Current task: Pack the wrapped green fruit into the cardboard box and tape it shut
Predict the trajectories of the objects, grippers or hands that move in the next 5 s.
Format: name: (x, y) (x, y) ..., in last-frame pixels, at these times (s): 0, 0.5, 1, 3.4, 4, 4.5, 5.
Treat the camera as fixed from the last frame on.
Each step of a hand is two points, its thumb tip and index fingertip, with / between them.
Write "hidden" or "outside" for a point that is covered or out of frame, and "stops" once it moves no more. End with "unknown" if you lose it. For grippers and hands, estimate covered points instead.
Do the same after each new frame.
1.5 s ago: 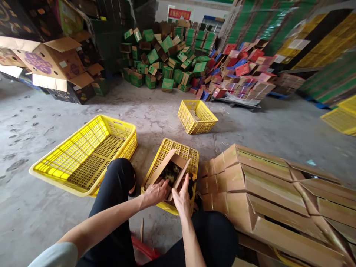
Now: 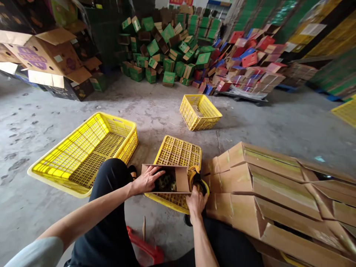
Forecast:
small brown cardboard box: (166, 180) (169, 181) (169, 189) (169, 180) (162, 183) (166, 184) (166, 181)
yellow and black tape dispenser: (197, 182) (182, 161) stops
left hand: (150, 182)/(165, 171) (153, 181)/(167, 171) (154, 184)/(166, 177) (143, 174)/(152, 161) (142, 171)/(150, 160) (140, 163)/(144, 154) (148, 166)/(153, 164)

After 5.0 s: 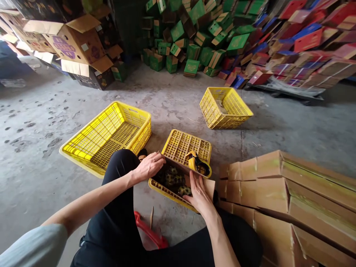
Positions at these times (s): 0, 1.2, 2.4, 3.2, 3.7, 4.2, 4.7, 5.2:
wrapped green fruit: (184, 191) (184, 191) (184, 191) (184, 191) (182, 189) (180, 186) (178, 183) (178, 184)
wrapped green fruit: (177, 180) (177, 180) (177, 180) (177, 180) (175, 184) (172, 175) (164, 178) (166, 182)
left hand: (162, 165)/(168, 163) (161, 184)/(164, 157) (163, 181)/(163, 155) (160, 187)/(165, 161) (174, 187)/(179, 183) (172, 166)/(170, 168) (171, 164)/(171, 165) (157, 161)/(163, 158)
right hand: (184, 192)/(189, 170) (183, 190)/(184, 171) (181, 152)/(186, 159) (181, 207)/(191, 179) (185, 194)/(180, 179) unknown

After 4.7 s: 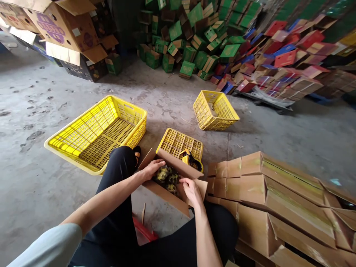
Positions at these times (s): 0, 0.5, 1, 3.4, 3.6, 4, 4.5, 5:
wrapped green fruit: (174, 179) (173, 180) (168, 178) (180, 194) (180, 194) (180, 194) (181, 188) (182, 184)
wrapped green fruit: (162, 174) (167, 178) (167, 178) (167, 178) (167, 178) (180, 187) hidden hidden
left hand: (167, 161)/(167, 162) (153, 159)/(159, 155) (154, 158)/(160, 154) (172, 173)/(169, 172) (170, 176)/(169, 172) (162, 175)/(169, 175) (175, 176)/(175, 178) (174, 175)/(171, 186)
right hand: (183, 180)/(177, 177) (175, 187)/(175, 180) (169, 178)/(166, 177) (174, 176)/(170, 173) (174, 183)/(172, 176) (179, 184)/(176, 181) unknown

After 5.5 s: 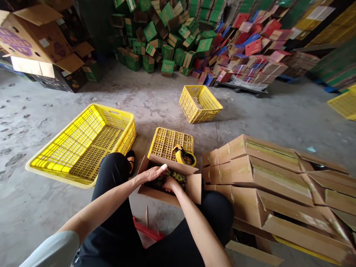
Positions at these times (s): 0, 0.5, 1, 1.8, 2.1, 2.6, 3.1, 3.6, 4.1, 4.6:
wrapped green fruit: (179, 178) (179, 178) (174, 184) (174, 178) (174, 176) (175, 175) (178, 178) (170, 174) (173, 177) (169, 176)
left hand: (166, 164)/(168, 171) (166, 162)/(168, 169) (166, 163)/(165, 171) (167, 162)/(163, 177) (163, 158)/(165, 174) (161, 155)/(166, 167) (161, 153)/(165, 163) (160, 153)/(164, 164) (169, 175)/(168, 178) (168, 174)/(163, 178)
right hand: (160, 186)/(163, 185) (159, 185)/(162, 183) (180, 185)/(179, 188) (168, 175)/(169, 170) (179, 174)/(179, 177) (182, 176)/(182, 181) (157, 173)/(152, 170) (169, 182)/(164, 177) (176, 186)/(173, 183) (177, 179)/(174, 178)

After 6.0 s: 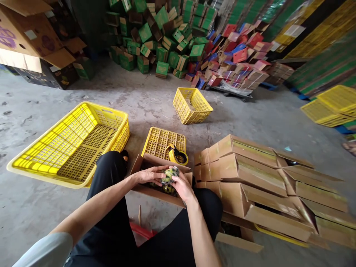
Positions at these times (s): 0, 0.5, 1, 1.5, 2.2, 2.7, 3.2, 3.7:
wrapped green fruit: (170, 176) (167, 172) (168, 171) (169, 170) (162, 176) (165, 176) (165, 172) (166, 176)
left hand: (166, 175)/(171, 167) (166, 173)/(167, 164) (161, 164)/(165, 163) (158, 159)/(163, 161) (161, 170)/(162, 164) (162, 173)/(163, 169) (164, 175)/(165, 165) (161, 178)/(165, 172)
right hand: (173, 176)/(170, 167) (175, 171)/(173, 165) (178, 170)/(177, 168) (180, 169)/(179, 167) (173, 173)/(172, 165) (173, 173)/(173, 166) (172, 175)/(171, 170) (174, 176)/(174, 177)

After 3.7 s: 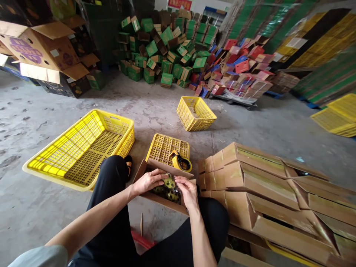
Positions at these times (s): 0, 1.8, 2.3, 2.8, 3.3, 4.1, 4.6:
left hand: (164, 183)/(168, 177) (166, 178)/(168, 169) (163, 172)/(166, 172) (165, 178)/(168, 174) (165, 173)/(167, 174) (161, 168)/(162, 169) (163, 171)/(167, 175)

